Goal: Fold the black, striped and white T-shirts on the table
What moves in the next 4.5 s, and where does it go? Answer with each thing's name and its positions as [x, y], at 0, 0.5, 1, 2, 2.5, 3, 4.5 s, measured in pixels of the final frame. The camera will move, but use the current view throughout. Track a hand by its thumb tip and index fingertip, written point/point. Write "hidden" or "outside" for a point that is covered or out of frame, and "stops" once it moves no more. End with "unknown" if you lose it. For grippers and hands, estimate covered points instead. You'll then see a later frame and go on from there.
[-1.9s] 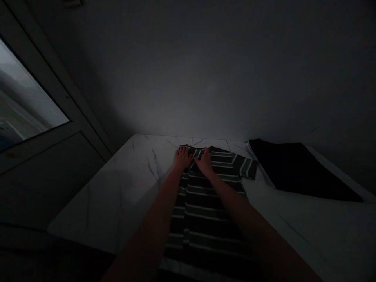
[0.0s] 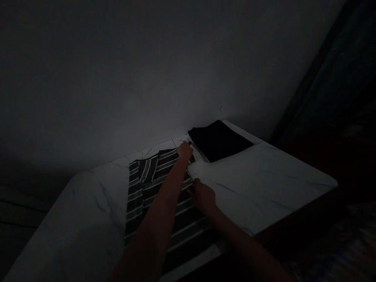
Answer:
dark striped T-shirt: [172, 208] [154, 216] [160, 213] [155, 210] [154, 208] [156, 222] [161, 195]
right hand: [191, 191]/[194, 186] [172, 203]/[169, 199] [161, 192]/[162, 191] [168, 247]/[159, 222] [190, 246]/[172, 244] [204, 261]/[191, 271] [166, 166]/[167, 163]

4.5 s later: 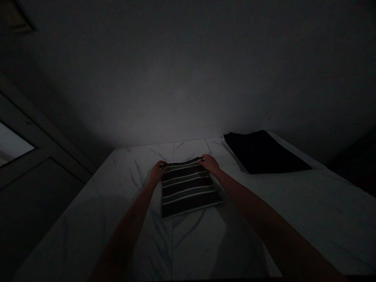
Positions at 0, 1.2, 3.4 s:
dark striped T-shirt: [188, 188] [189, 186] [257, 149]
left hand: [167, 167]/[166, 164] [189, 179]/[183, 168] [242, 153]/[236, 143]
right hand: [198, 162]/[199, 159] [189, 171]/[191, 161] [283, 149]/[274, 147]

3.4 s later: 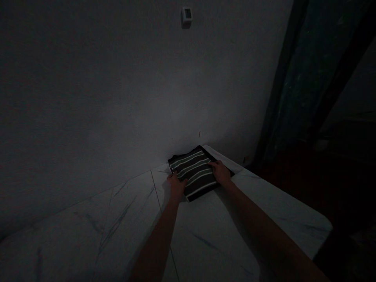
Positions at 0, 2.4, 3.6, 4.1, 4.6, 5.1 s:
dark striped T-shirt: [194, 172] [190, 177] [201, 171] [200, 175] outside outside
black T-shirt: [203, 150] [203, 150] [206, 168] [204, 175] outside outside
white printed T-shirt: [175, 197] [175, 197] [176, 180] [170, 185] [191, 248] outside
left hand: [184, 180]/[177, 171] outside [192, 179]/[189, 176] [194, 194]/[186, 184] outside outside
right hand: [213, 165]/[208, 164] [202, 258]/[199, 230] [230, 178]/[226, 173] [230, 186]/[226, 181] outside outside

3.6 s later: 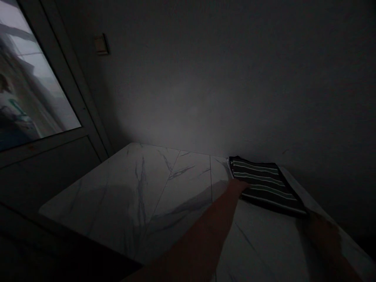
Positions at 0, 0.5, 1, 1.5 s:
dark striped T-shirt: [263, 183] [260, 186] [187, 213] [154, 216]
black T-shirt: [285, 183] [280, 187] [212, 214] [176, 210]
white printed T-shirt: [230, 173] [224, 174] [234, 224] [203, 216]
left hand: [257, 183]/[251, 178] [251, 194]/[244, 183] [168, 225]/[170, 219] [134, 201]/[134, 191]
right hand: [303, 215]/[297, 207] [298, 221]/[294, 214] [234, 275]/[228, 251] [197, 259]/[189, 240]

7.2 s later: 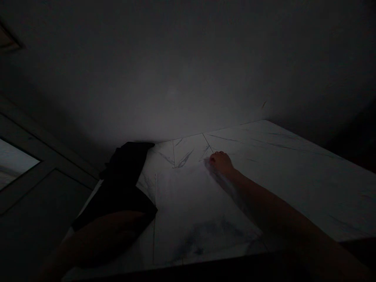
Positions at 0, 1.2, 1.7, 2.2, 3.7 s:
black T-shirt: [117, 197] [100, 219] [100, 219] hidden hidden
white printed T-shirt: [197, 209] [167, 147] [82, 153] [116, 204] [115, 208]
right hand: [212, 161]/[210, 160] [196, 97]/[190, 98] [136, 173]/[121, 170] [190, 213]/[186, 216] [206, 178]/[213, 185]

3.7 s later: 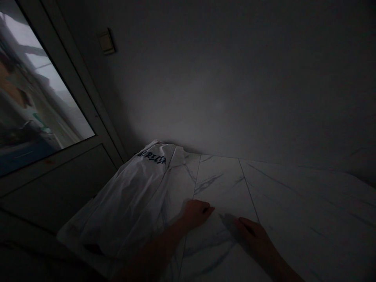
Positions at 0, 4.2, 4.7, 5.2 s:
white printed T-shirt: [129, 200] [204, 257] [204, 268] [218, 221]
right hand: [233, 219]/[240, 233] outside/[262, 259] outside outside

